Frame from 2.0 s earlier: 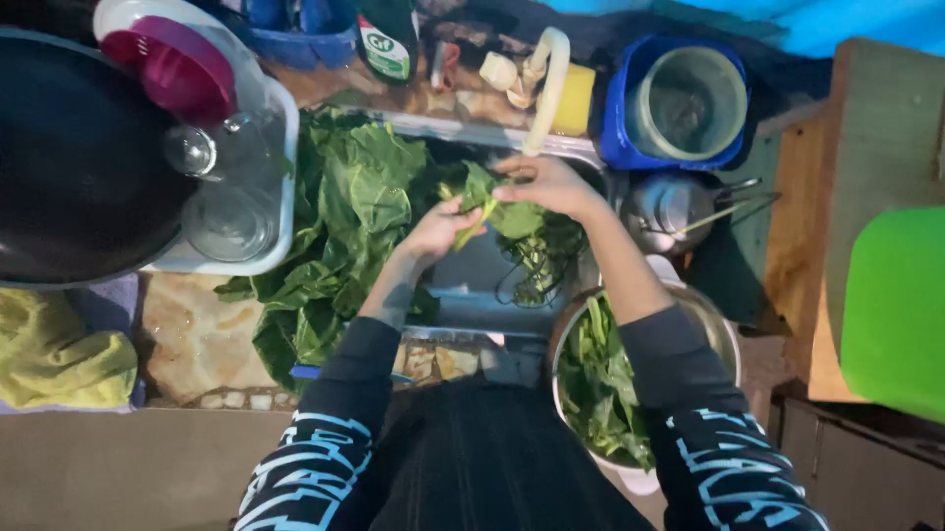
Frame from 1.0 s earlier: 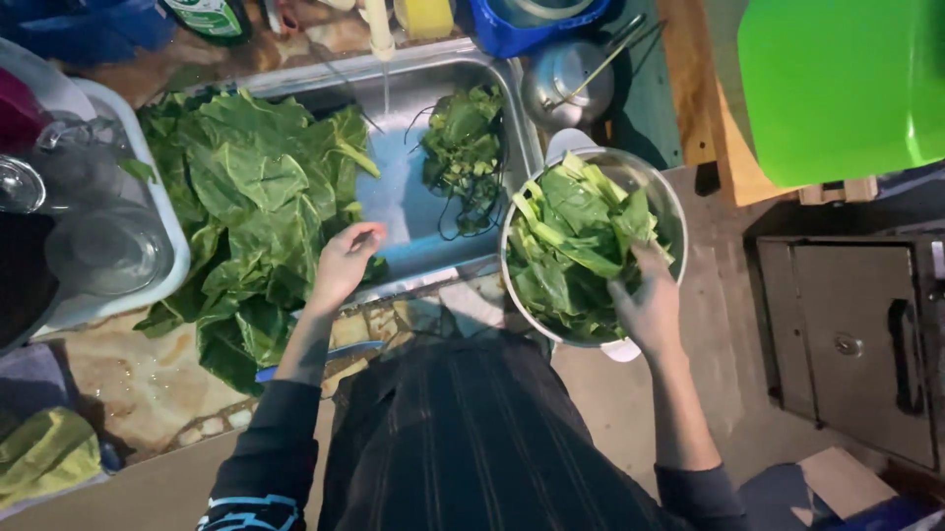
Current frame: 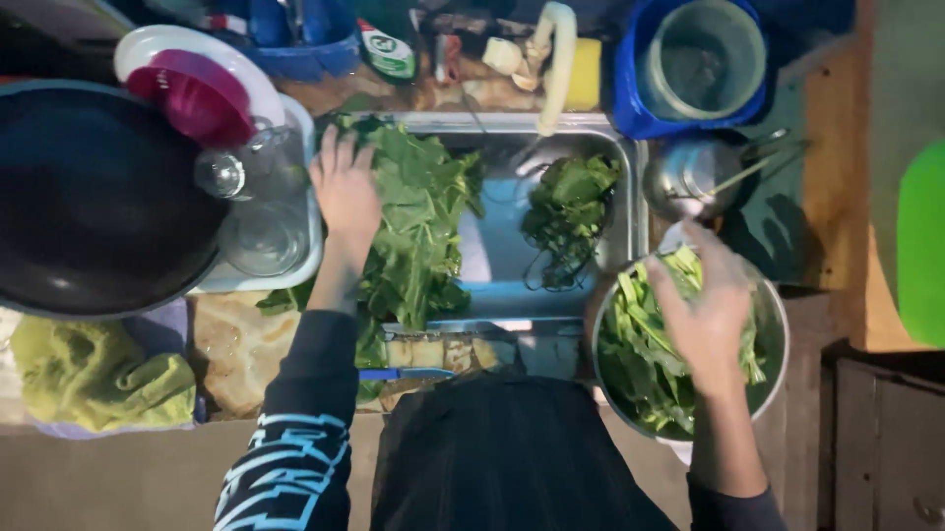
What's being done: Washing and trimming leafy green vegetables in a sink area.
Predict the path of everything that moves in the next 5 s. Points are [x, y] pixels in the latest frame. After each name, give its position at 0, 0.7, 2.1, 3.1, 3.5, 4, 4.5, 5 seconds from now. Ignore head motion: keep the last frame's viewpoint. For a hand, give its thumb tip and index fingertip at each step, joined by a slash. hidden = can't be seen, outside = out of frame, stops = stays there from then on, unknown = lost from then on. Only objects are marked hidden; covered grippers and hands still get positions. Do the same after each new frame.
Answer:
small torn green leaf piece: hidden [430, 179] [496, 108] [526, 138] [637, 211] hidden hidden hidden
broad round green chard leaf: [413, 184] [413, 184] [413, 184] [413, 184] [413, 184] [413, 184] [413, 184] [399, 155]
left hand: [373, 172]/[370, 147] [443, 198]/[431, 192] [435, 284]/[434, 273] [444, 290]/[447, 281] [444, 294]/[452, 285] [488, 296]/[492, 288] [468, 283]/[471, 272] [404, 177]/[359, 160]
right hand: [652, 263]/[686, 226] [440, 192]/[434, 172] [494, 116]/[495, 114] [532, 151]/[530, 146] [641, 227]/[632, 201] [725, 356]/[722, 311] [668, 353]/[679, 319] [651, 249]/[687, 221]

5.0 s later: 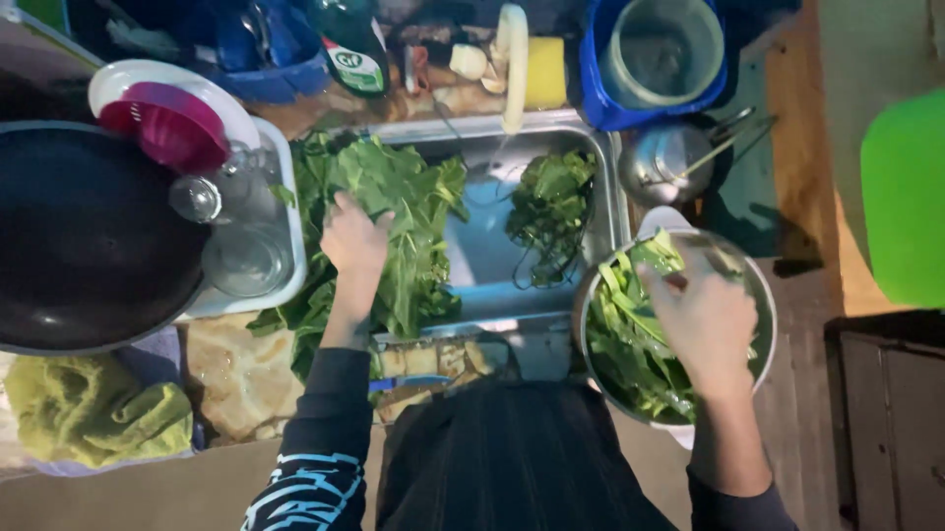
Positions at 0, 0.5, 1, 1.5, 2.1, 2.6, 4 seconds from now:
broad round green chard leaf: [384, 189] [361, 202] [404, 203] [427, 210] [509, 160] [533, 157] [538, 175]
left hand: [391, 210]/[344, 199] [370, 224]/[342, 214] [408, 247]/[403, 230] [382, 216]/[370, 203] [443, 191]/[398, 153] [527, 150]/[521, 133] [478, 151]/[492, 141]
right hand: [641, 271]/[674, 239] [461, 217]/[466, 194] [401, 179]/[404, 163] [470, 170]/[449, 181] [539, 140]/[518, 146] [525, 153]/[539, 131] [591, 121]/[576, 125]

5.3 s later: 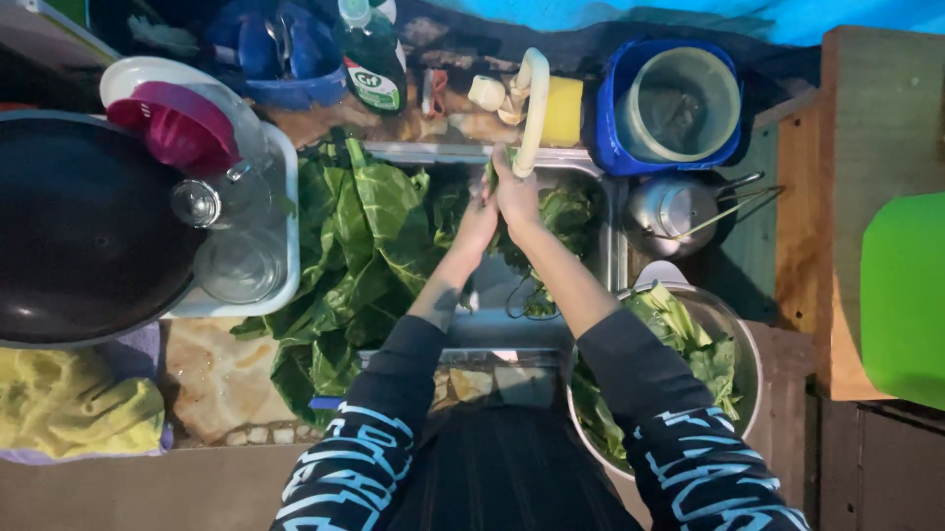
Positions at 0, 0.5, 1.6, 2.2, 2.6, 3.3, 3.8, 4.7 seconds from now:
broad round green chard leaf: [499, 174] [510, 181] [516, 182] [520, 191] [521, 185] [516, 205] [522, 218] [513, 203]
left hand: [495, 192]/[491, 195] [510, 195]/[512, 194] [482, 190]/[489, 190] [494, 197]/[484, 172] [483, 188]/[487, 185] [490, 220]/[478, 208] [504, 197]/[507, 189] [500, 229]/[502, 220]
right hand: [497, 148]/[490, 171] [498, 174]/[498, 151] [505, 165]/[546, 143] [532, 162]/[539, 154] [541, 155]/[540, 147] [522, 181]/[528, 173] [516, 183]/[523, 163] [527, 150]/[527, 140]

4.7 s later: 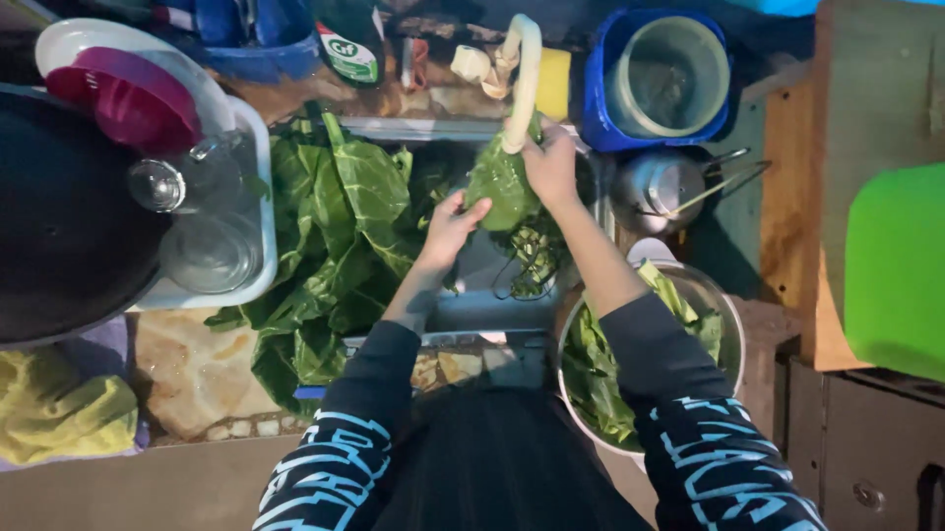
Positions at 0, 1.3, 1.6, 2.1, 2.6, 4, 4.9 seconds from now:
broad round green chard leaf: [503, 180] [718, 352] [697, 342] [688, 322] [701, 322] stops
long green chard leaf with thick stem: [369, 184] [393, 202] [388, 203] [456, 206] [512, 228] [505, 207] [494, 194]
left hand: [490, 206]/[491, 197] [389, 212]/[355, 192] [372, 205]/[355, 196] [419, 214]/[411, 182] [482, 188]/[505, 185] [493, 136]/[499, 128] [492, 137]/[489, 145]
right hand: [518, 123]/[519, 112] [721, 365]/[819, 367] [685, 379]/[712, 370] [686, 340]/[707, 338] [501, 131]/[509, 125] [505, 151]/[497, 137] [506, 156]/[498, 130]

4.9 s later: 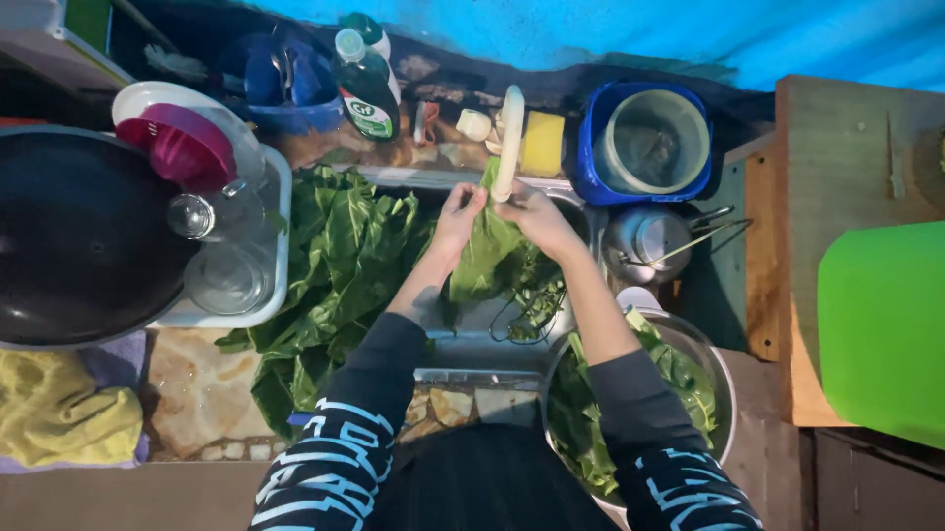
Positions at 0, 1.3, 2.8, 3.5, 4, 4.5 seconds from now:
long green chard leaf with thick stem: [484, 243] [485, 224] [479, 237] [484, 223] [487, 229] [489, 237]
left hand: [484, 192]/[482, 199] [498, 204]/[498, 219] [498, 255]/[505, 231] [518, 231]/[516, 209] [505, 237]/[497, 236] [500, 255]/[504, 239]
right hand: [493, 210]/[488, 186] [503, 187]/[494, 186] [466, 216]/[475, 195] [470, 169]/[476, 185] [486, 170]/[484, 197] [474, 246]/[505, 219]

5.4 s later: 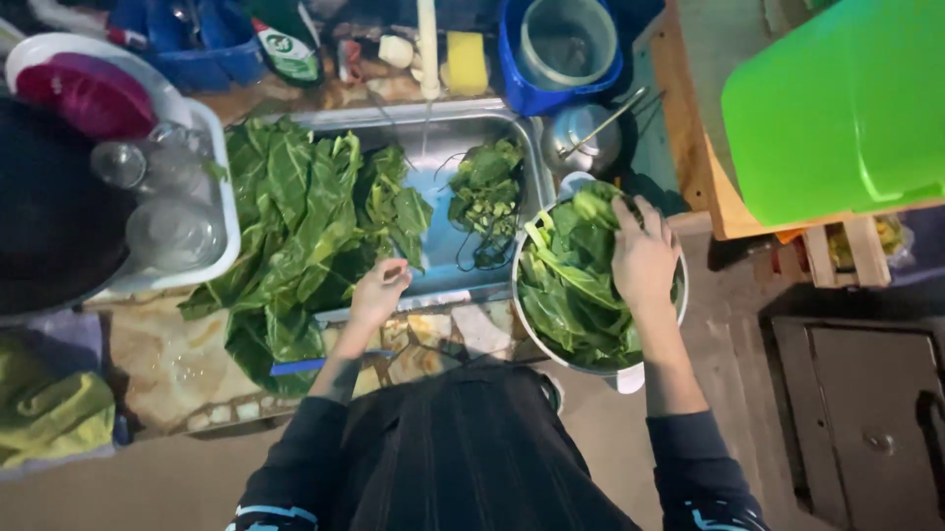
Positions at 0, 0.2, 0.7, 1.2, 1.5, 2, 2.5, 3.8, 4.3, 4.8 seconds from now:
long green chard leaf with thick stem: [594, 243] [595, 251] [578, 281] [566, 287] [555, 276] [555, 276] [555, 276] hidden hidden hidden
narrow green chard leaf with thin stem: [396, 204] [396, 204] [396, 204] [396, 204] [396, 204] [391, 212] [408, 184] [435, 167] [428, 162] [433, 145]
left hand: [409, 276]/[402, 265] [399, 287]/[394, 275] [400, 308]/[397, 298] [387, 304]/[379, 292] [373, 313]/[367, 297] [374, 318]/[369, 303] [369, 248]/[367, 234] [422, 148]/[425, 152] [393, 117]/[399, 106] [390, 102]/[396, 97]
right hand: [621, 233]/[618, 200] [627, 240]/[613, 218] [591, 224]/[595, 204] [573, 298]/[600, 218] [575, 267]/[608, 212] [388, 224]/[394, 214] [421, 124]/[419, 133] [414, 133]/[418, 119] [417, 152]/[420, 132] [445, 144]/[446, 124]

